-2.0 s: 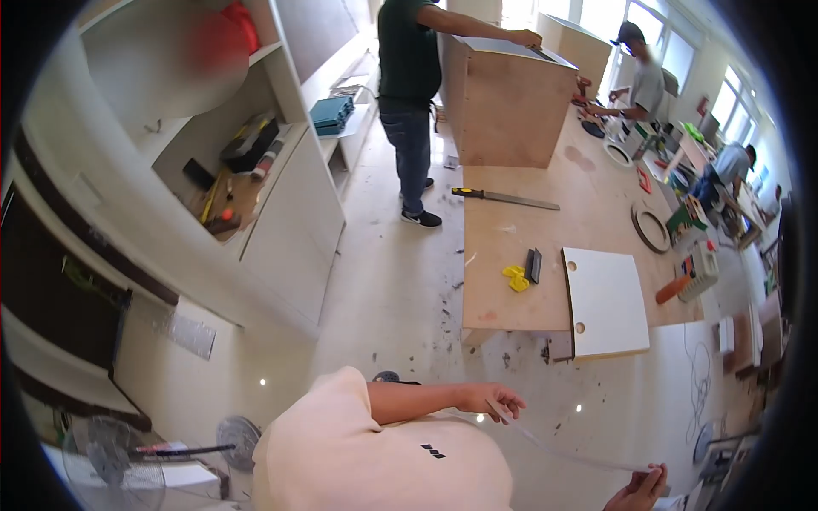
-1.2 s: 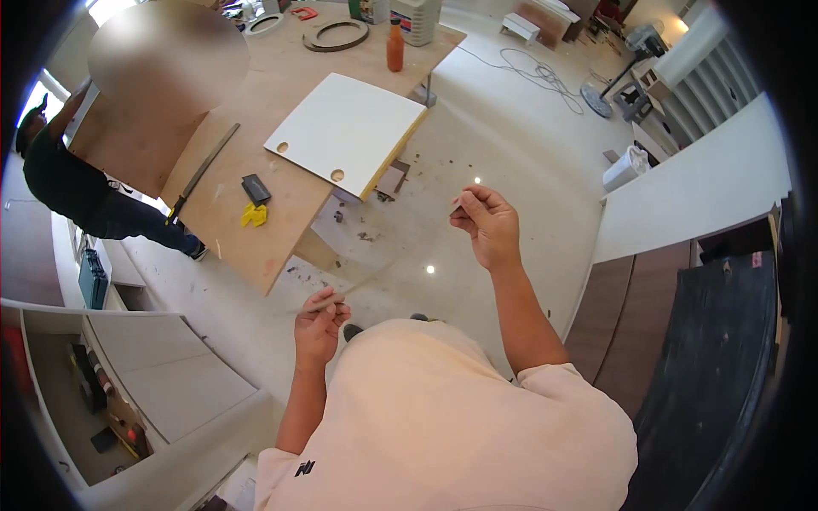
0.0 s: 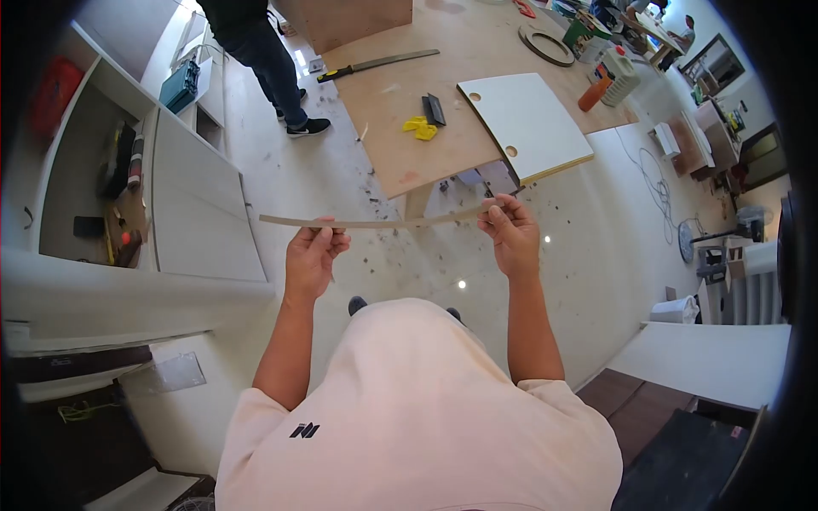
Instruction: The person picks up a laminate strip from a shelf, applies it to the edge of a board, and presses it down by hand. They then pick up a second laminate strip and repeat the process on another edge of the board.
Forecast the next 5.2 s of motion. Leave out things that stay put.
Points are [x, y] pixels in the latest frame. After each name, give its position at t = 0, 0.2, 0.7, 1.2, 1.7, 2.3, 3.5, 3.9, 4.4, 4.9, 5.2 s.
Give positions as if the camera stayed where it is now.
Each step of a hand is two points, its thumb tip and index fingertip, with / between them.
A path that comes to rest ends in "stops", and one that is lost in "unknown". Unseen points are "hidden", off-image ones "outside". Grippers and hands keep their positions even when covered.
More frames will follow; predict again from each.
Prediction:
brown laminate strip: [377, 225] [377, 220] [461, 239] [500, 253] [509, 239] [54, 228] [31, 190] [35, 186] stops
left hand: [325, 230]/[330, 218] [315, 224]/[322, 213] [406, 219]/[415, 212] [474, 229]/[478, 225] [477, 205]/[474, 198] [45, 209]/[40, 210] [35, 175]/[33, 185] [40, 175]/[33, 184] [38, 176]/[23, 178] [78, 230]/[60, 233] [121, 259]/[112, 266]
right hand: [496, 209]/[496, 198] [487, 211]/[489, 199] [558, 261]/[556, 254] [589, 287]/[589, 284] [592, 277]/[590, 275] [413, 176]/[412, 176] [86, 85]/[88, 84] [58, 109]/[63, 97] [57, 112]/[62, 104] [56, 105]/[62, 99] unknown

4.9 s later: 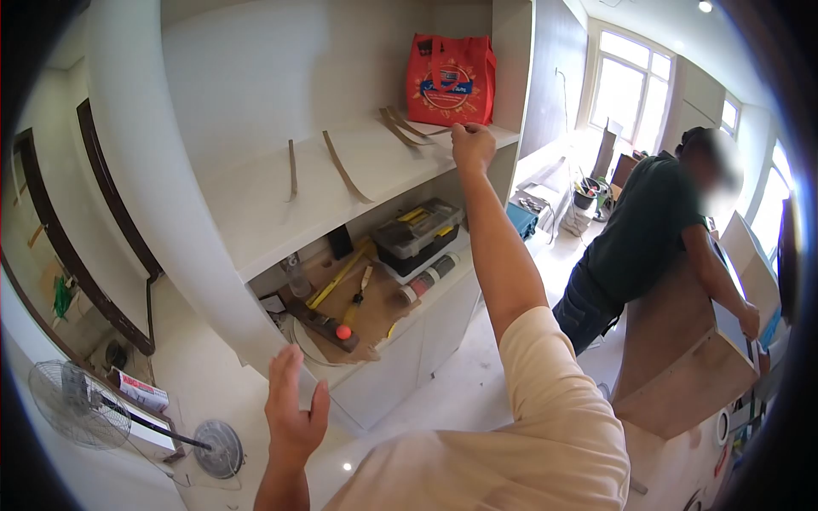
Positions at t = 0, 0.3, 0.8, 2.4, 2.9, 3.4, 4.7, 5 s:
brown laminate strip: [415, 130] [453, 104] [622, 347] hidden hidden hidden hidden hidden
left hand: [318, 386]/[296, 352] [321, 434]/[307, 413] [408, 446]/[416, 434] unknown
right hand: [455, 126]/[464, 130] [497, 97]/[505, 101] [676, 411]/[692, 393] unknown

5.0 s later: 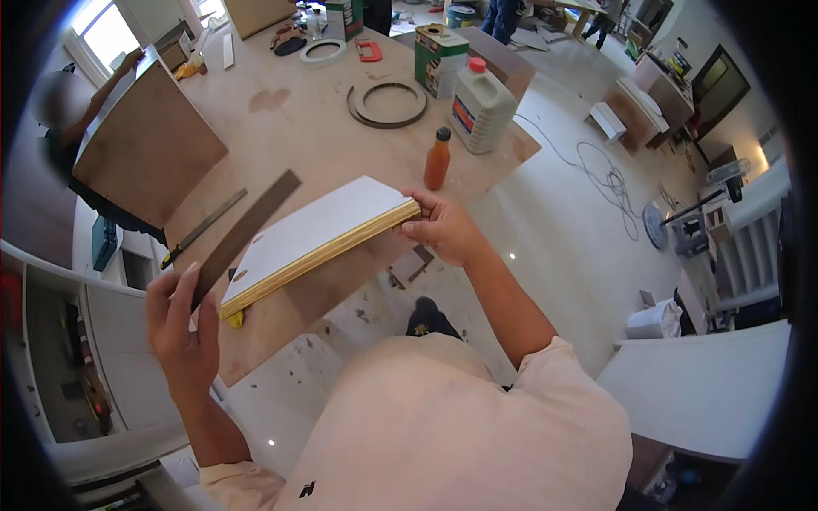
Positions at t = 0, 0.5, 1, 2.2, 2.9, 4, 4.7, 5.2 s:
brown laminate strip: [243, 234] [320, 174] [325, 176] [328, 173] [318, 191] [316, 197] [305, 202] [305, 205]
white board with two hinge holes: [320, 233] [319, 196] [322, 194] [325, 192] [329, 191] [331, 190] [325, 192] [324, 192]
left hand: [203, 295]/[193, 267] [278, 199]/[281, 165] [289, 195]/[293, 166] [296, 197]/[301, 170] [296, 207]/[303, 183] [296, 210]/[304, 190] stops
right hand: [405, 223]/[398, 193] [388, 191]/[383, 159] [388, 196]/[380, 161] [408, 164]/[381, 153] [406, 167]/[384, 157] stops

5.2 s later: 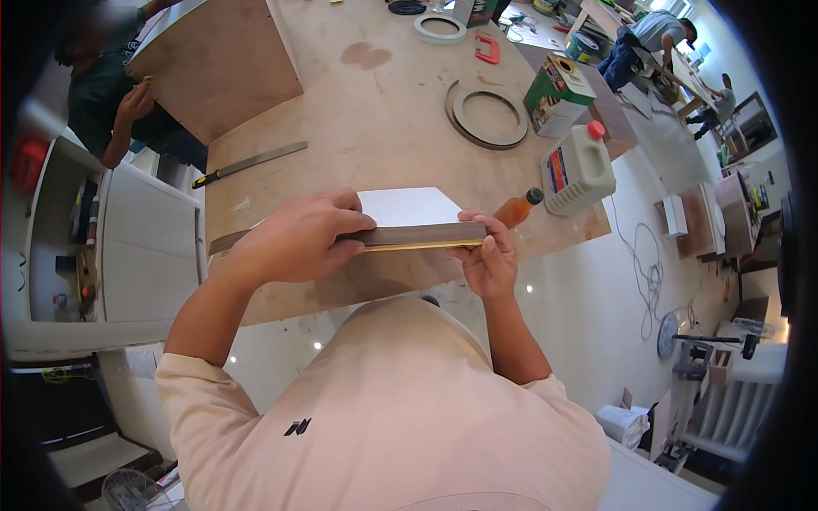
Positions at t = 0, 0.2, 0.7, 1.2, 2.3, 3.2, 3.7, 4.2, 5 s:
brown laminate strip: [366, 238] [369, 236] [383, 236] [387, 240] [368, 232] [350, 226] [337, 234] [350, 237] [353, 241]
white board with two hinge holes: [390, 210] [395, 208] [415, 208] [409, 204] [394, 209] [362, 211] [351, 208] [367, 207] [374, 212]
left hand: [354, 248]/[367, 229] [355, 248]/[368, 228] [357, 250]/[372, 229] [365, 251]/[379, 231] [354, 244]/[369, 223] [338, 244]/[339, 215] [447, 243]/[458, 222] [463, 242]/[469, 226] [463, 250]/[471, 234]
right hand: [491, 238]/[476, 215] [490, 239]/[475, 215] [497, 238]/[476, 216] [463, 245]/[469, 212] [459, 240]/[464, 212] [461, 237]/[467, 209] [462, 245]/[468, 211] stops

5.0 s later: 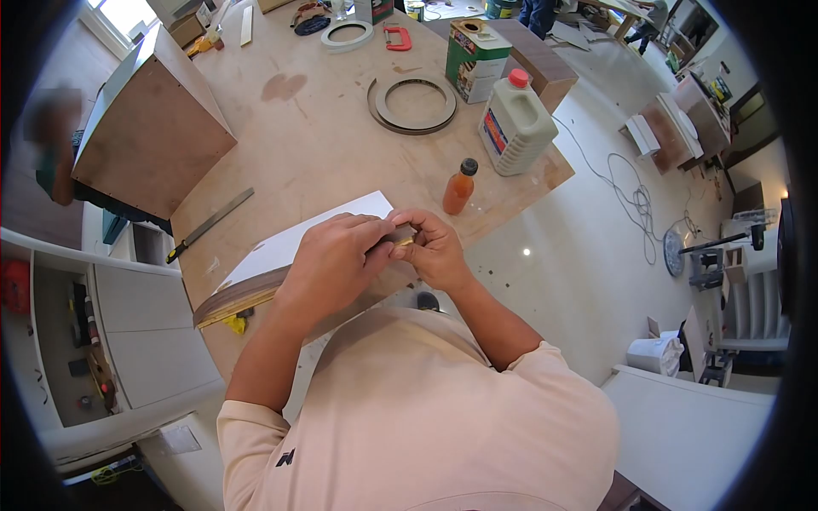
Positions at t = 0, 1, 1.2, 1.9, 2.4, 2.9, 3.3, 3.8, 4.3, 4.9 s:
brown laminate strip: [284, 275] [271, 277] [263, 278] [265, 276] [311, 249] [261, 238] [269, 217] [272, 233] [271, 259] [271, 257]
white board with two hinge holes: [294, 243] [283, 244] [277, 243] [273, 247] [329, 222] [267, 250] [275, 237] [276, 248] [278, 270] [274, 269]
left hand: [386, 250]/[389, 232] [365, 264]/[365, 228] [355, 264]/[354, 230] [357, 255]/[356, 230] [314, 257]/[311, 222] [311, 340]/[311, 327] [280, 356]/[279, 345] [262, 348]/[264, 340] [291, 362]/[290, 350] [246, 357]/[244, 347]
right hand: [395, 249]/[392, 219] [393, 250]/[390, 214] [394, 249]/[389, 214] [395, 231]/[387, 214] [399, 226]/[384, 206] [370, 238]/[372, 199] [377, 229]/[384, 192] [375, 238]/[379, 211] [366, 259]/[374, 233] [372, 258]/[375, 232]

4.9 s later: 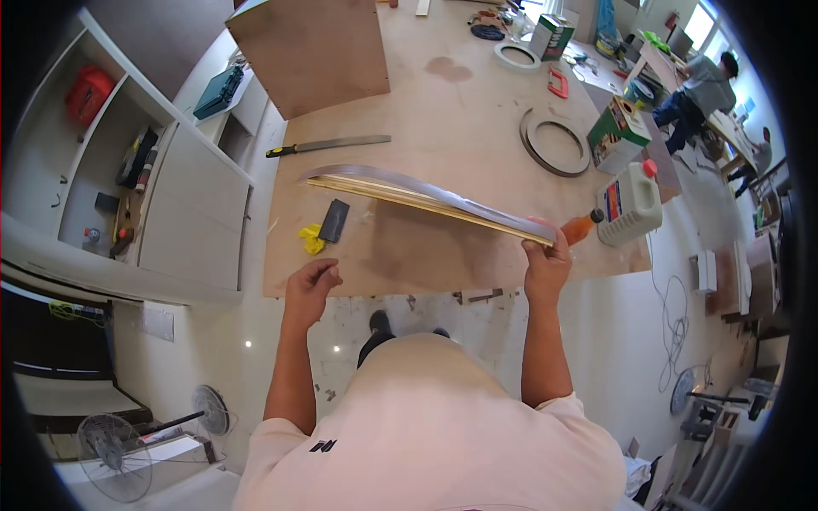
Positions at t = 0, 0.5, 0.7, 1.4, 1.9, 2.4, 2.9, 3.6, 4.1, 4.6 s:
brown laminate strip: [432, 193] [433, 205] [432, 222] [442, 256] [429, 246] [421, 248] [417, 246] [397, 238] [407, 227] [377, 216]
white board with two hinge holes: [428, 204] [442, 209] [443, 214] [460, 226] [448, 218] [440, 218] [429, 213] [395, 207] [413, 205] [387, 196]
left hand: [335, 271]/[335, 262] [291, 207]/[288, 167] [304, 217]/[315, 178] [423, 264]/[448, 235] [377, 241]/[391, 221] [377, 240]/[386, 225] [374, 239]/[384, 225] [294, 229]/[308, 201] [301, 215]/[326, 175] [299, 214]/[317, 178]
right hand: [521, 240]/[534, 221] [522, 245]/[542, 229] [521, 261]/[541, 240] [501, 277]/[530, 257] [502, 279]/[531, 257] [508, 281]/[532, 259] [508, 283]/[533, 260] [517, 276]/[532, 258] [518, 267]/[547, 247] [445, 251]/[456, 229]

